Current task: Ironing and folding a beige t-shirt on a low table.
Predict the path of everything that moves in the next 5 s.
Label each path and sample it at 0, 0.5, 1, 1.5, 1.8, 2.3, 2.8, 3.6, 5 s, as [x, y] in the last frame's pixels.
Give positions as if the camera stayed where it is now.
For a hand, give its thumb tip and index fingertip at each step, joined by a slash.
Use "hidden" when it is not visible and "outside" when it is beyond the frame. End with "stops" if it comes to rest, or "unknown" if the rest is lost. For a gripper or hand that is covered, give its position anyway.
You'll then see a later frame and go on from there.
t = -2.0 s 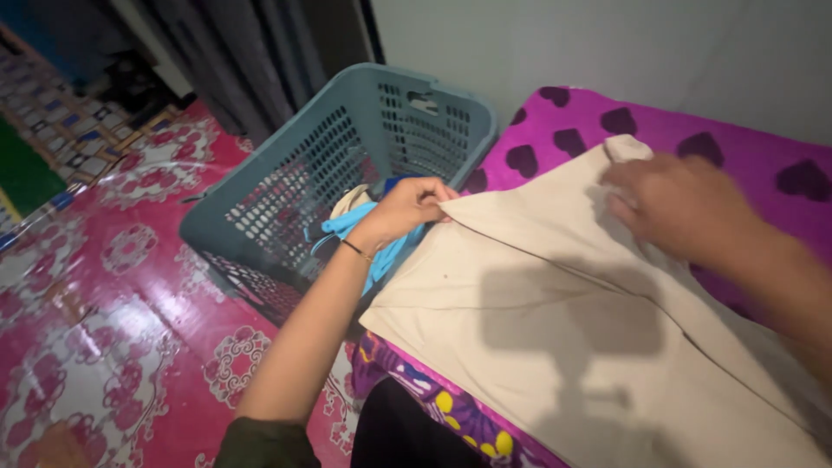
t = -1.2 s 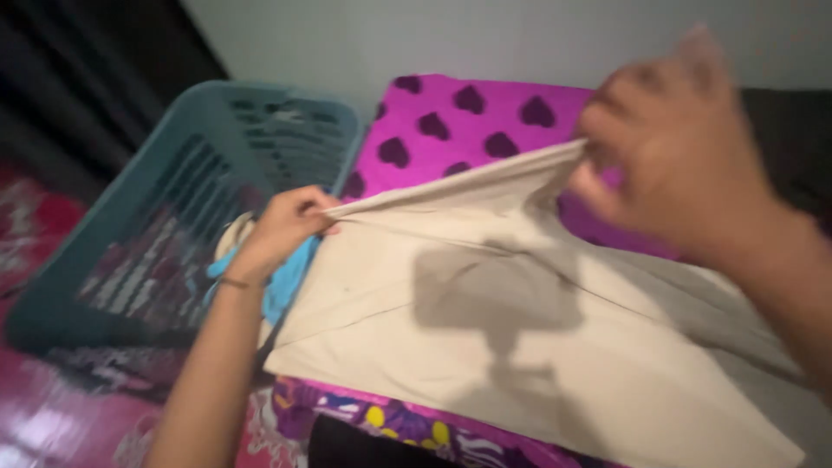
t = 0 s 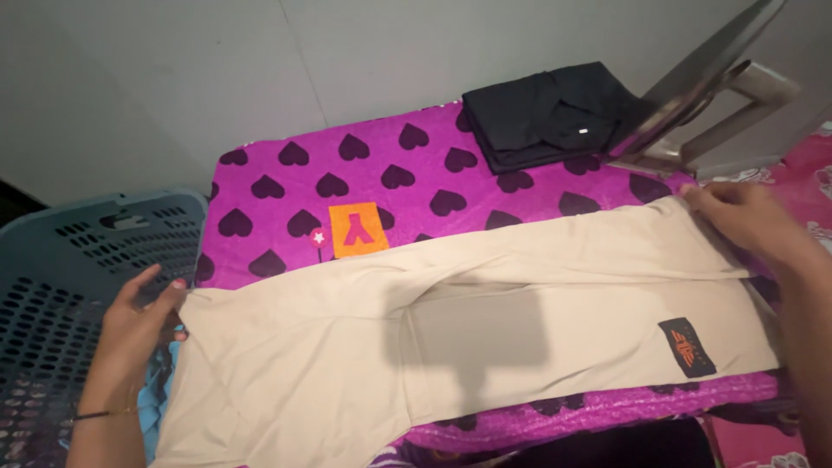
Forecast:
beige t-shirt: [468, 322] [482, 319] [468, 313] [464, 310] [457, 310] [474, 308] [469, 310] [478, 317] [471, 313]
left hand: [180, 287]/[161, 270] [178, 282]/[171, 257] [183, 290]/[179, 268] [195, 304]/[194, 267] [191, 293]/[201, 275] [209, 284]/[216, 267] [202, 286]/[209, 271] [202, 273]/[184, 256] [295, 338]/[280, 298]
right hand: [690, 194]/[701, 201] [683, 196]/[690, 212] [681, 181]/[686, 189] [655, 214]/[663, 194] outside [336, 446]/[334, 436] unknown

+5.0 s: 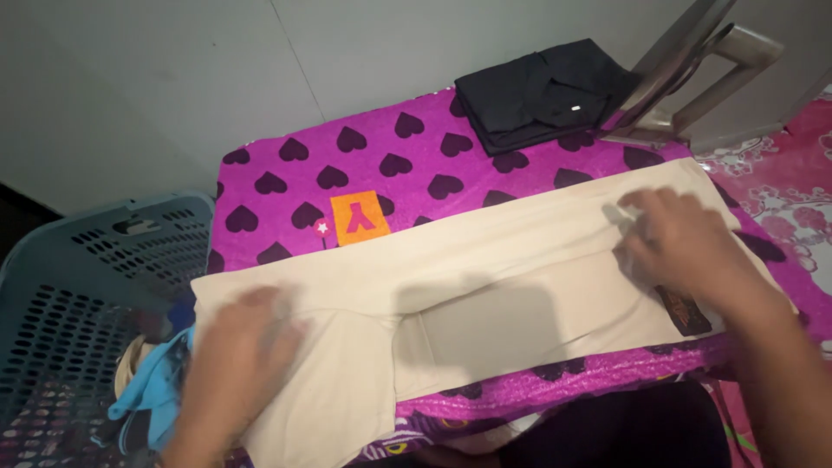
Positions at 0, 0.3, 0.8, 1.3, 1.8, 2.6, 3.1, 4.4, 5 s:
beige t-shirt: [468, 299] [466, 298] [470, 299] [473, 296] [464, 297] [452, 311] [467, 301] [457, 304] [450, 300]
left hand: [295, 330]/[279, 291] [382, 393]/[376, 338] [384, 391]/[378, 337] [383, 393]/[375, 340] [352, 452]/[337, 413] [189, 298]/[173, 289] [194, 287]/[186, 269] [192, 291]/[198, 282] [195, 292]/[193, 273]
right hand: [632, 236]/[637, 203] [716, 236]/[735, 228] [749, 218]/[759, 230] [748, 230]/[765, 228] [582, 249]/[577, 198] [593, 226]/[585, 188] [541, 277]/[538, 241] outside [733, 222]/[743, 221]

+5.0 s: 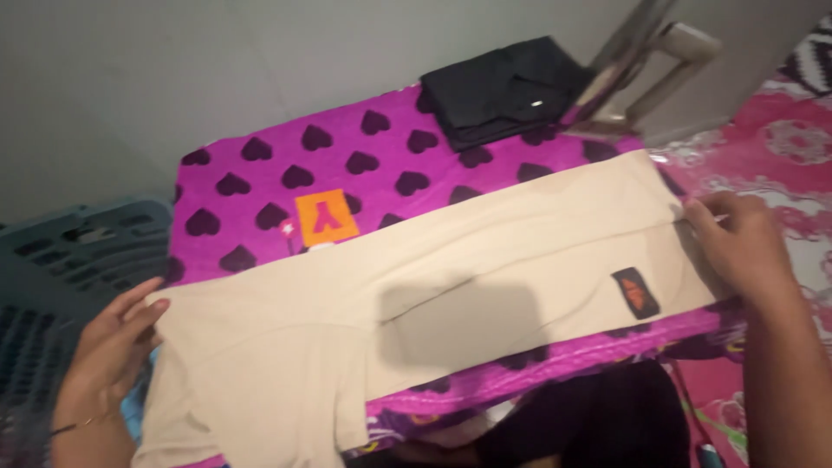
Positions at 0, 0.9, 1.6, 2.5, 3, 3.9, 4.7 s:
beige t-shirt: [429, 296] [450, 280] [450, 280] [449, 279] [446, 287] [465, 289] [459, 288]
metal clothes iron: [637, 72] [778, 34] [657, 146] [671, 179] [645, 198] [583, 204] [553, 240]
left hand: [165, 305]/[161, 285] [280, 358]/[264, 331] [284, 367]/[263, 342] [574, 298]/[556, 266] [555, 288]/[546, 266] [436, 298]/[433, 293] [437, 307]/[432, 296]
right hand: [690, 210]/[698, 209] [771, 17]/[786, 20] [596, 139]/[646, 136] [590, 182]/[636, 157] [566, 202]/[601, 166] [524, 207]/[552, 167] [505, 244]/[526, 202]

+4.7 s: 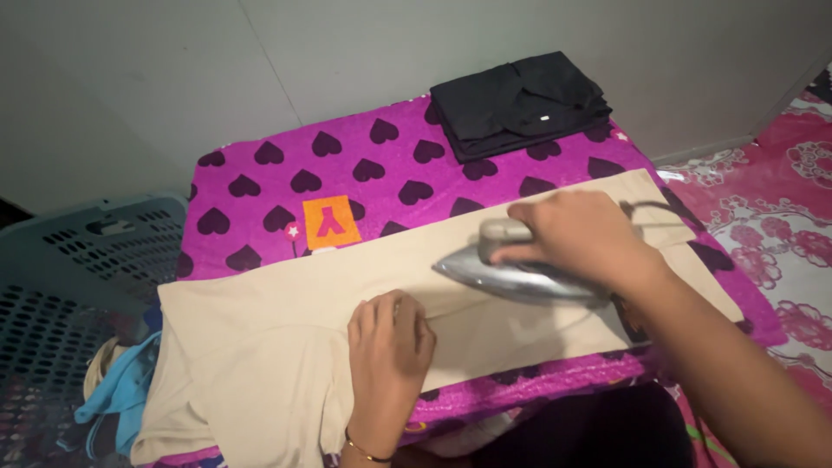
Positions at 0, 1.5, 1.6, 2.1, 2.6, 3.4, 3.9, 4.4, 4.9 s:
beige t-shirt: [442, 306] [441, 308] [440, 308] [428, 306] [449, 320] [433, 321] [415, 334] [404, 337] [405, 336]
metal clothes iron: [523, 268] [438, 259] [424, 255] [431, 255] [413, 281] [334, 287] [281, 295] [254, 301] [250, 321]
left hand: [422, 322]/[417, 312] [432, 323]/[425, 319] [434, 323]/[425, 322] [353, 342]/[355, 332] [272, 272]/[252, 276] [184, 282]/[165, 280] [160, 293]/[146, 279] [160, 301]/[149, 287] [161, 301]/[149, 289]
right hand: [494, 262]/[519, 220] [407, 259]/[433, 217] [392, 254]/[419, 212] [399, 254]/[424, 210] [374, 282]/[397, 238] [296, 289]/[329, 246] [236, 298]/[263, 255] [208, 303]/[233, 261] [207, 328]/[233, 280]

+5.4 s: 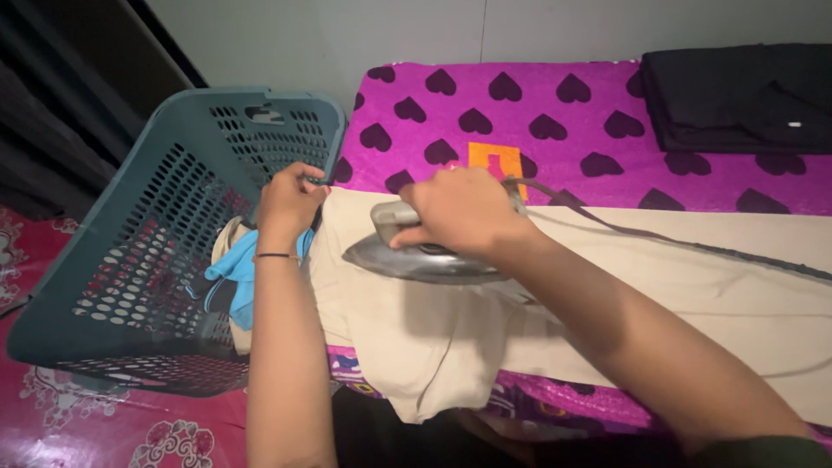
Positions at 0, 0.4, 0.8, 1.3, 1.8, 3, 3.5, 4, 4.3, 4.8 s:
beige t-shirt: [533, 312] [541, 310] [543, 315] [561, 313] [567, 302] [580, 303] [561, 294] [546, 285] stops
metal clothes iron: [426, 251] [426, 253] [458, 258] [516, 264] [568, 259] [670, 266] [718, 274] [757, 271] [817, 273] outside
left hand: [326, 191]/[318, 177] [326, 190]/[320, 176] [327, 192]/[324, 179] [330, 192]/[325, 178] [519, 354]/[506, 302] [520, 340]/[509, 301] [506, 346]/[502, 303] [572, 335]/[566, 277] [702, 371]/[694, 315] [705, 370]/[700, 316]
right hand: [391, 245]/[421, 208] [397, 249]/[426, 210] [423, 244]/[461, 213] [480, 242]/[519, 213] [530, 234]/[572, 206] [635, 236]/[689, 215] [687, 242]/[746, 225] [730, 237]/[793, 221] [790, 236]/outside outside

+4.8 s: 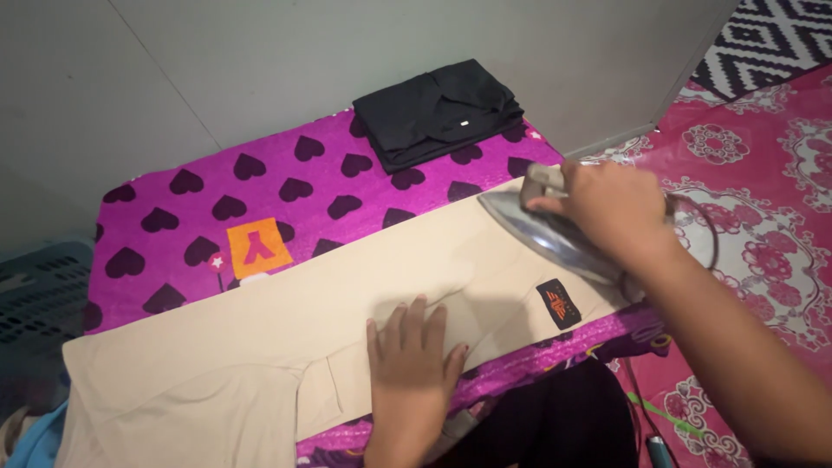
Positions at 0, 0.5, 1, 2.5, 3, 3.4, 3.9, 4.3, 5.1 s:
beige t-shirt: [358, 325] [358, 325] [358, 325] [358, 325] [358, 325] [358, 325] [358, 325] [367, 359] [356, 370]
metal clothes iron: [556, 231] [601, 224] [608, 225] [499, 264] [469, 335] [443, 349] [336, 352] [236, 375] [163, 373]
left hand: [463, 348]/[438, 307] [474, 354]/[445, 306] [547, 359]/[542, 345] [550, 373]/[546, 357] outside/[587, 428] outside/[449, 454] outside outside [109, 458]/[61, 447]
right hand: [526, 207]/[572, 186] [572, 192]/[628, 174] [585, 194]/[638, 181] [474, 265]/[498, 224] [464, 342]/[470, 295] [436, 355]/[445, 309] [310, 353]/[338, 293] [187, 385]/[223, 325] [106, 387]/[142, 332]

